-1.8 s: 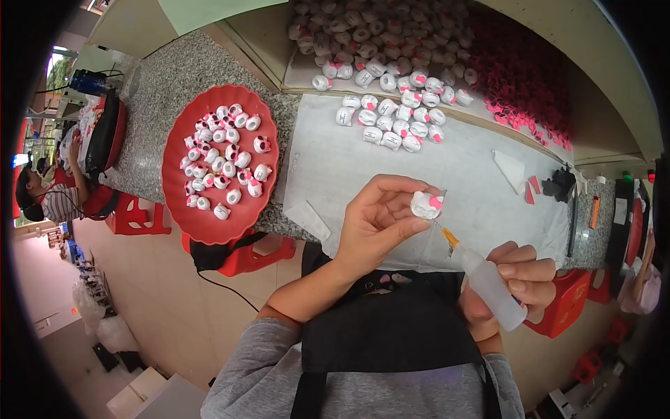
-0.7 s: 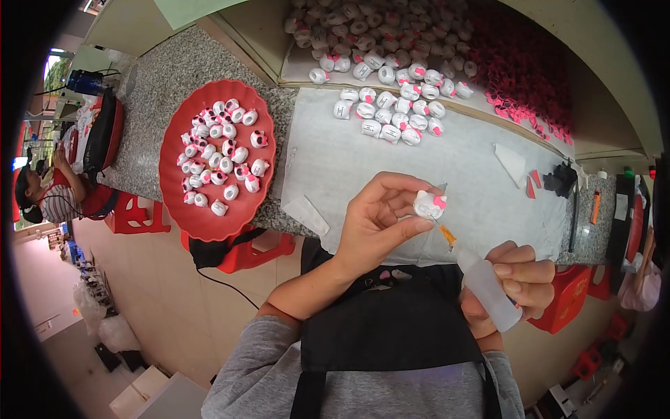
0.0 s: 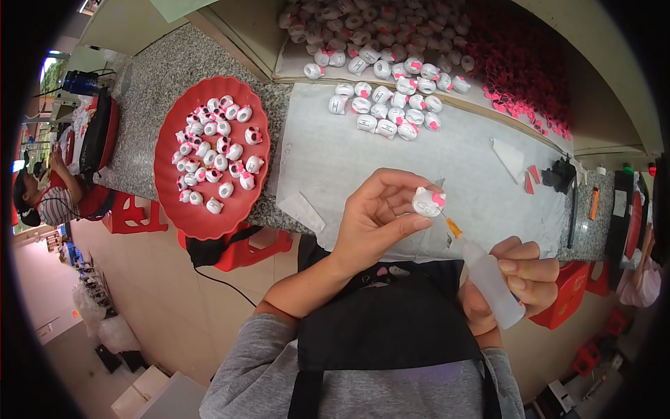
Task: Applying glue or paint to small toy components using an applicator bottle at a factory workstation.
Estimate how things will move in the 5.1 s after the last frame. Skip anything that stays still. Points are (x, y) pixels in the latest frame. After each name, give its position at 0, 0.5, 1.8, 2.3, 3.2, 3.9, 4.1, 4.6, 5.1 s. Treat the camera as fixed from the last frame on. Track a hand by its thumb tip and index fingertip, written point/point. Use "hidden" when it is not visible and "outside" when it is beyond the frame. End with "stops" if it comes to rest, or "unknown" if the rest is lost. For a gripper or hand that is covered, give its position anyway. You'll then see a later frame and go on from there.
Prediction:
translucent glue bottle with orange needle tip: (491, 284) (487, 288) (483, 284) (490, 277) (490, 62) (495, 162) (481, 188) (496, 190) (480, 199)
white toy cat head with pink bow: (428, 201) hidden (432, 205) (431, 201) hidden (431, 173) (442, 186) (427, 182) (429, 188)
tiny pink toy sunglasses: hidden hidden hidden hidden hidden (462, 148) (460, 159) (453, 188) (430, 199)
right hand: (468, 310)/(510, 284) (468, 304)/(511, 282) (463, 294)/(503, 283) (450, 293)/(508, 275) (481, 65)/(481, 47) (467, 160)/(468, 145) (453, 184)/(456, 171) (460, 192)/(465, 186) (444, 202)/(451, 196)

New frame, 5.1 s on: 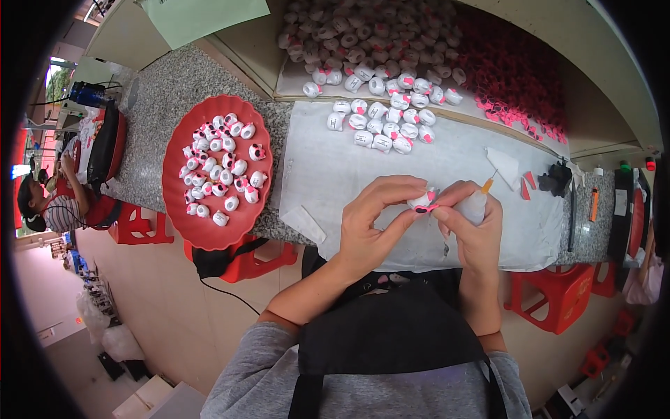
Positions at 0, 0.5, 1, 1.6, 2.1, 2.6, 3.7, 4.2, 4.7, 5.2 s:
translucent glue bottle with orange needle tip: (472, 207) (462, 220) (463, 225) (460, 220) (456, 216) (473, 217) (525, 220) (521, 267) (500, 279) (497, 279)
white toy cat head with pink bow: (421, 199) (427, 211) (432, 226) (430, 220) (426, 210) (278, 188) (233, 219) stops
white toy cat head with pink bow: (402, 145) (402, 145) (402, 145) (402, 145) (402, 145) (402, 145) (435, 189) (436, 205) stops
tiny pink toy sunglasses: (424, 209) (428, 220) hidden hidden (424, 217) (276, 195) hidden hidden hidden hidden
left hand: (415, 215)/(416, 191) (420, 227)/(427, 199) (421, 240)/(426, 222) (420, 233)/(425, 212) (414, 224)/(421, 199) (283, 204)/(272, 183) (433, 204)/(441, 180) (433, 221)/(437, 192) (433, 228)/(432, 190) (433, 228)/(433, 190)
right hand: (437, 212)/(444, 206) (428, 232)/(438, 196) (426, 241)/(431, 211) (424, 237)/(428, 205) (425, 222)/(423, 192) (451, 221)/(455, 181) (524, 232)/(527, 203) (509, 283)/(536, 250) (477, 296)/(516, 272) (472, 295)/(511, 272)

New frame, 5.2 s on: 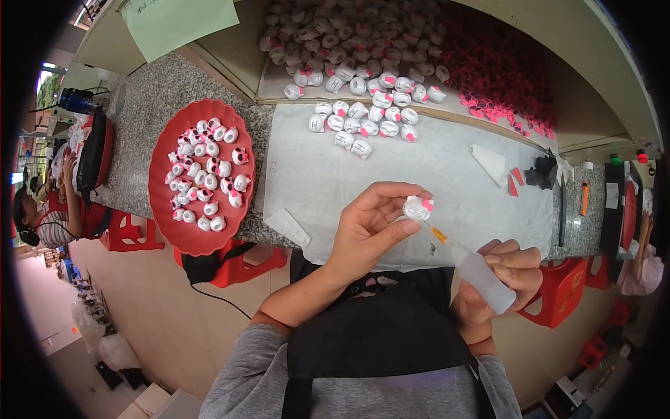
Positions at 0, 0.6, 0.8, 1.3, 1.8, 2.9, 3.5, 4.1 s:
translucent glue bottle with orange needle tip: (484, 279) (486, 278) (484, 281) (479, 278) (479, 273) (496, 103) (468, 189) (476, 220)
white toy cat head with pink bow: (418, 207) (421, 212) (420, 212) (419, 212) (418, 208) (382, 185) (425, 203) (423, 205)
tiny pink toy sunglasses: hidden hidden hidden hidden hidden (464, 99) (435, 199) (428, 220)
right hand: (458, 295)/(498, 270) (459, 293)/(500, 274) (459, 292)/(499, 275) (455, 290)/(495, 271) (457, 280)/(494, 267) (472, 105)/(477, 102) (441, 193)/(445, 188) (440, 223)/(449, 215)

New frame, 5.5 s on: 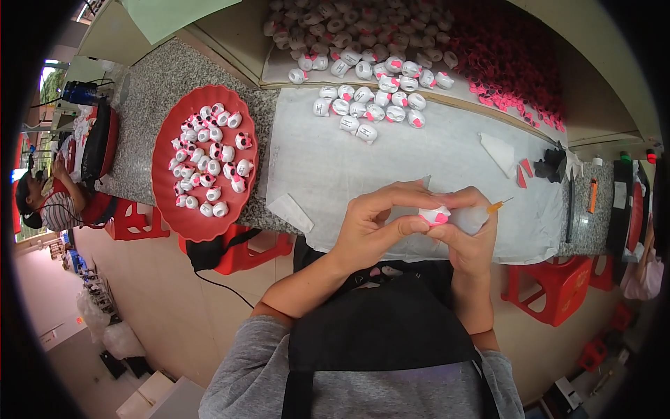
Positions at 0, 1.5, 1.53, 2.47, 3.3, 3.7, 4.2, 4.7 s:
translucent glue bottle with orange needle tip: (470, 218) (486, 211) (487, 211) (532, 224) (483, 272) (490, 272) (485, 272) (480, 268)
white toy cat head with pink bow: (434, 215) (213, 190) stops
white toy cat head with pink bow: (416, 119) hidden hidden (409, 184) (413, 190) (415, 193) (420, 194) (420, 195)
left hand: (425, 226)/(433, 203) (413, 124)/(427, 115) (413, 123)/(428, 114) (411, 199)/(412, 166) unknown
right hand: (432, 230)/(439, 200) (456, 216)/(465, 172) (459, 217)/(469, 171) (528, 235)/(545, 211) (455, 290)/(499, 259) (452, 286)/(506, 263) (463, 279)/(502, 263) (448, 278)/(496, 260)

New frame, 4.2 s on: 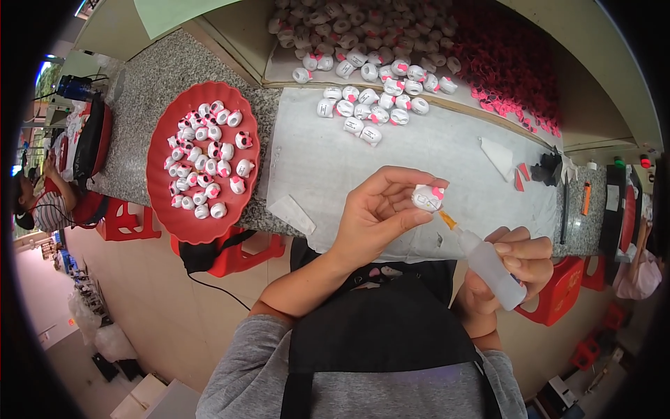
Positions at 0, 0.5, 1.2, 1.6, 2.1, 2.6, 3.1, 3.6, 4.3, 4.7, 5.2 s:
translucent glue bottle with orange needle tip: (493, 272) (488, 268) (511, 221) (496, 89) (493, 140) (475, 196) (466, 202) (461, 210) stops
white toy cat head with pink bow: (427, 197) (426, 199) (388, 171) (362, 163) (393, 168) (401, 175) (411, 185) (412, 191) (419, 205) stops
tiny pink toy sunglasses: hidden hidden hidden hidden (452, 130) (429, 192) (415, 196) (412, 199) hidden hidden hidden
left hand: (428, 218)/(427, 177) (427, 218)/(431, 184) (394, 190)/(385, 152) (370, 181)/(355, 144) (396, 186)/(389, 149) (404, 195)/(399, 156) (408, 204)/(413, 174) (408, 208)/(412, 179) (409, 221)/(416, 195) stops
right hand: (473, 279)/(508, 263) (458, 279)/(502, 260) (492, 220)/(523, 208) (488, 94)/(498, 83) (466, 132)/(467, 127) (442, 196)/(447, 188) (430, 203)/(433, 194) (425, 208)/(437, 194) (419, 224)/(424, 193) stops

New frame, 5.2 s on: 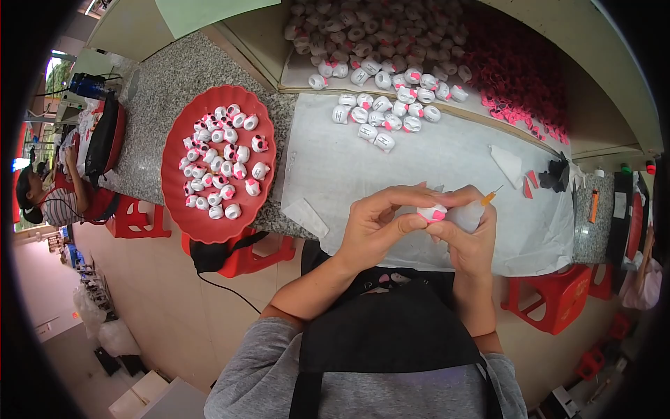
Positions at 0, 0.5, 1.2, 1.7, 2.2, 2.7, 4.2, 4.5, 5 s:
translucent glue bottle with orange needle tip: (467, 215) (468, 213) (463, 208) (495, 219) (498, 218) (527, 229) (500, 268) stops
white toy cat head with pink bow: (431, 212) (434, 206) (336, 196) (242, 201) stops
white toy cat head with pink bow: hidden hidden hidden hidden (433, 131) (429, 192) (432, 201) stops
left hand: (421, 224)/(429, 202) (424, 220)/(431, 193) (334, 211)/(326, 189) (423, 116)/(425, 102) (434, 135)/(437, 120) (423, 204)/(432, 182) (428, 218)/(428, 179) (431, 220)/(432, 182) (431, 225)/(435, 185)
right hand: (431, 226)/(439, 201) (436, 219)/(437, 193) (434, 213)/(435, 170) (488, 228)/(494, 203) (501, 230)/(500, 194) (526, 242)/(539, 214) (467, 283)/(513, 260) (466, 284)/(514, 263) (462, 285)/(512, 266)

